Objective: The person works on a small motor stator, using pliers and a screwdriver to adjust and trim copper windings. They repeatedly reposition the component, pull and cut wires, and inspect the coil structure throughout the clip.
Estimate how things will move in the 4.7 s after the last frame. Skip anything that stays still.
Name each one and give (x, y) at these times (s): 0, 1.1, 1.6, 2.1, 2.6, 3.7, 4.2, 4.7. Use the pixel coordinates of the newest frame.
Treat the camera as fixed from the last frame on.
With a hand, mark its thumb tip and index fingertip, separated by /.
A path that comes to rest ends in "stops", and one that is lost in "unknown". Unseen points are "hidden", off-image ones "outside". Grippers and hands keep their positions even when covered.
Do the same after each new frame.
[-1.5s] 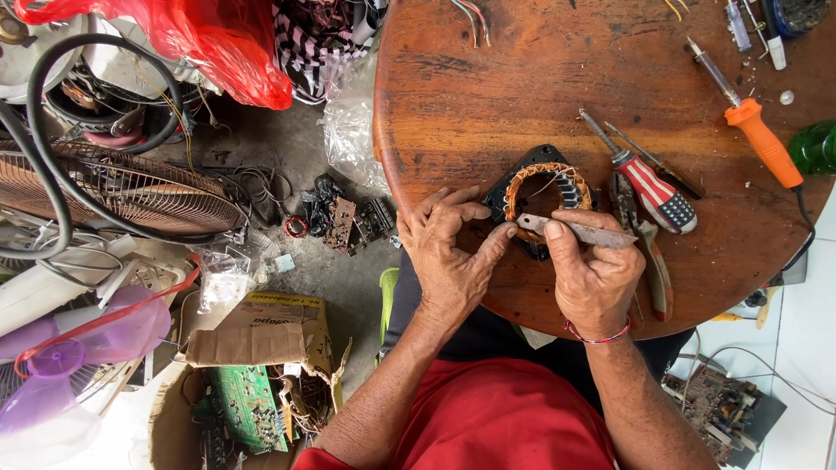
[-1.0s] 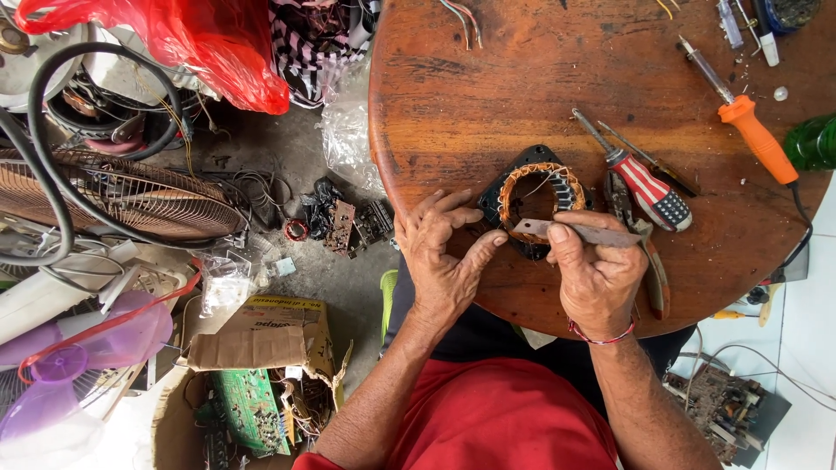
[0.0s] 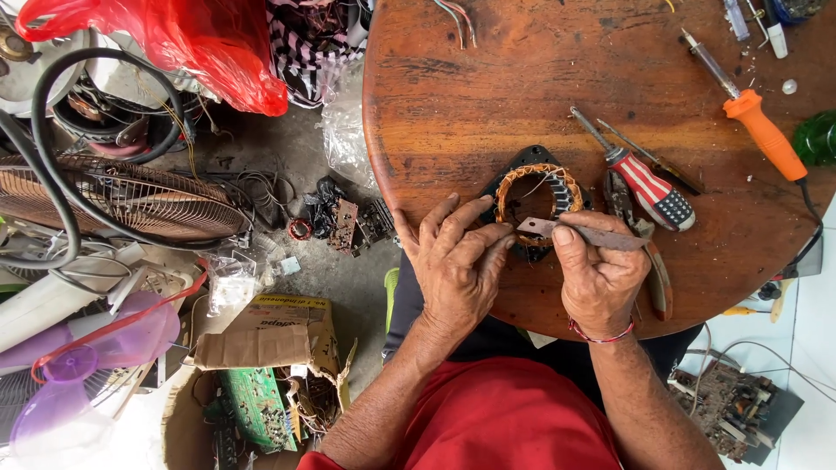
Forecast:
black motor stator with copper windings: (536, 201) (536, 201) (536, 201) (534, 201) (523, 219) stops
flat grey metal blade: (583, 235) (580, 237) (574, 253) (568, 270) (562, 286) hidden hidden hidden
left hand: (510, 233)/(509, 228) (495, 249)/(486, 247) (437, 256)/(426, 242) (494, 244)/(471, 232) (467, 266)/(450, 260) (472, 275)/(453, 268) stops
right hand: (558, 226)/(567, 213) (564, 229)/(569, 216) (571, 251)/(570, 225) (520, 263)/(528, 230) (535, 272)/(528, 250) (502, 217)/(509, 216) (486, 215)/(485, 200) (495, 214)/(497, 210)

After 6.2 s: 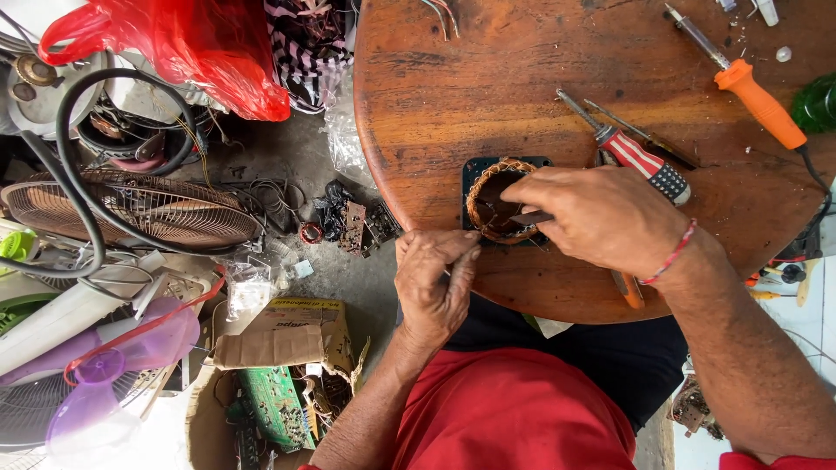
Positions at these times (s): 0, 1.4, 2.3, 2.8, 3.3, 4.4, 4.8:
flat grey metal blade: (536, 218) (562, 248) (560, 244) (586, 239) (579, 263) hidden hidden
right hand: (543, 229)/(505, 192) (578, 240)/(535, 222) (565, 238)/(530, 222) (547, 232)/(541, 221) (541, 242)/(538, 232) (538, 210)/(536, 195) (525, 197)/(521, 183)

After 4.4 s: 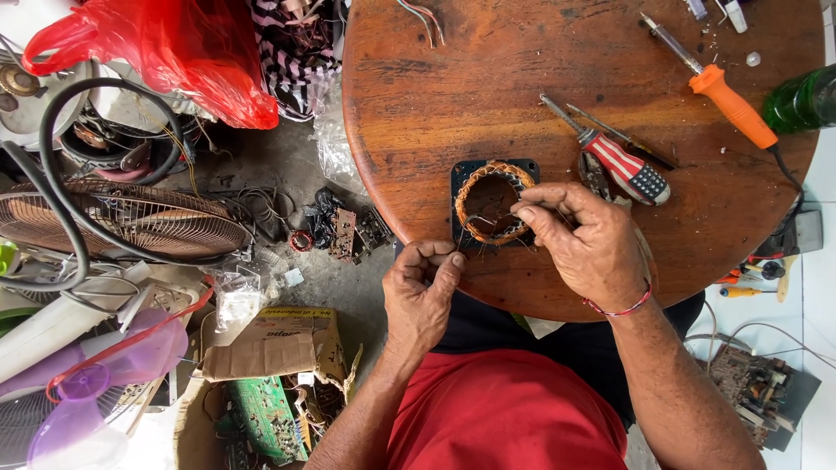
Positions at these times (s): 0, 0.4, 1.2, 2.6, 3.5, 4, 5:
left hand: (458, 256)/(451, 250) (459, 257)/(450, 250) (450, 245)/(435, 236) (425, 253)/(420, 244) (439, 262)/(429, 256) (474, 284)/(466, 277) (481, 294)/(471, 261)
right hand: (524, 211)/(522, 196) (511, 199)/(507, 185) (557, 217)/(555, 197) (534, 253)/(533, 253) (523, 253)/(526, 242) (529, 243)/(525, 238) (527, 242)/(526, 237)

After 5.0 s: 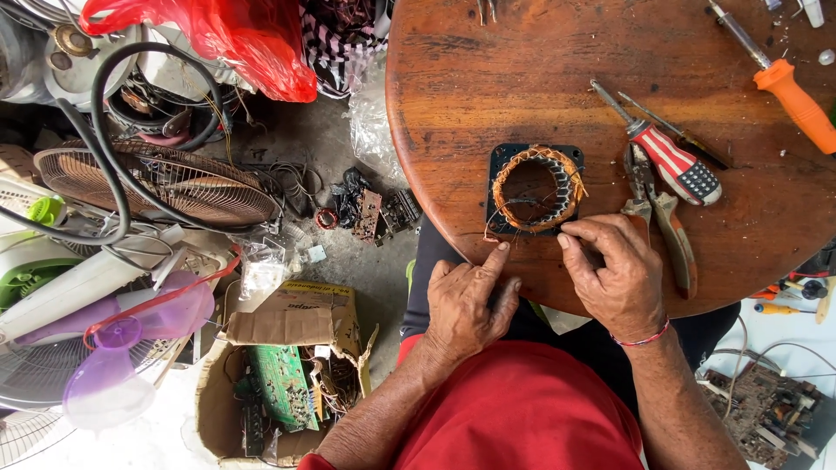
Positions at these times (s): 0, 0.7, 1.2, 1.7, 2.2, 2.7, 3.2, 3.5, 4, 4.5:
black motor stator with copper windings: (536, 187) (536, 187) (536, 187) (536, 187) (536, 189) (569, 209) (610, 221) (712, 194) (738, 280) (740, 297)
left hand: (512, 281)/(505, 246) (500, 275)/(494, 244) (484, 267)/(479, 241) (465, 217)/(453, 178) (476, 184)/(486, 182) (434, 169)/(508, 144) (485, 178)/(654, 155) (545, 145)/(800, 124) (610, 237)/(790, 202) (621, 242)/outside
right hand: (565, 232)/(564, 226) (562, 243)/(570, 229) (542, 230)/(542, 227) (595, 209)/(599, 188) (558, 202)/(575, 177) (618, 229)/(635, 179) (826, 276)/(777, 192) outside outside outside

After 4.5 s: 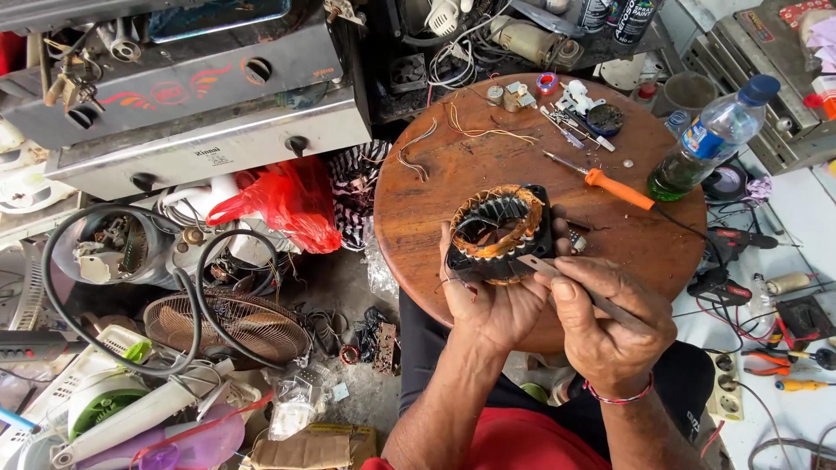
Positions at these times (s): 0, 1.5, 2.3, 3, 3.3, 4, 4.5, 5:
black motor stator with copper windings: (499, 232) (502, 228) (504, 232) (524, 249) (523, 247) (525, 240) stops
flat grey metal blade: (588, 294) (589, 296) (571, 294) (571, 305) (575, 308) (585, 314) hidden hidden
left hand: (444, 221)/(538, 204) (448, 213)/(540, 206) (443, 203)/(510, 191) (481, 206)/(526, 216) (481, 205)/(522, 214) (481, 205)/(520, 209) (475, 205)/(521, 206) (474, 207)/(517, 209)
right hand: (563, 277)/(567, 262) (568, 275)/(561, 266) (542, 278)/(542, 270) (528, 291)/(529, 283) (528, 289)/(529, 283) (536, 281)/(537, 280) stops

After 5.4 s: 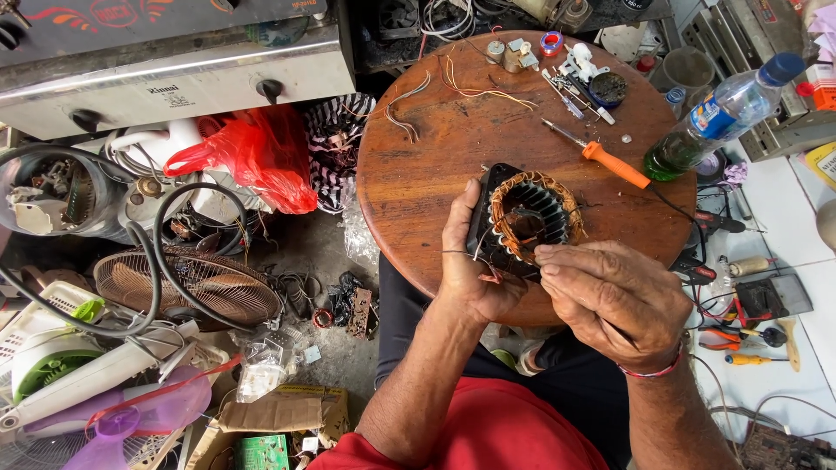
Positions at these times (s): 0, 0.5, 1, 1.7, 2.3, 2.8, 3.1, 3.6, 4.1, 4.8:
black motor stator with copper windings: (525, 221) (522, 220) (522, 219) (525, 219) (526, 228) (527, 232) (522, 225) (511, 218) (447, 205) (402, 192)
flat grey metal blade: hidden (598, 313) (601, 321) (603, 271) (591, 311) (592, 316) (597, 341) (604, 290) (538, 258) (488, 234)
left hand: (475, 184)/(525, 188) (468, 166)/(516, 203) (468, 165)/(515, 202) (470, 183)/(523, 185) (473, 181)/(552, 173) (475, 187)/(550, 182) (469, 186)/(523, 187) (455, 185)/(510, 181) (380, 192)/(434, 165) (342, 180)/(382, 163)
right hand: (548, 275)/(549, 274) (540, 273)/(539, 269) (536, 278)/(532, 275) (579, 253)/(571, 247) (530, 288)/(533, 283) (536, 293)/(536, 288) (536, 291)/(534, 287) (565, 266)/(564, 261) (599, 231)/(597, 220) (562, 193)/(563, 191)

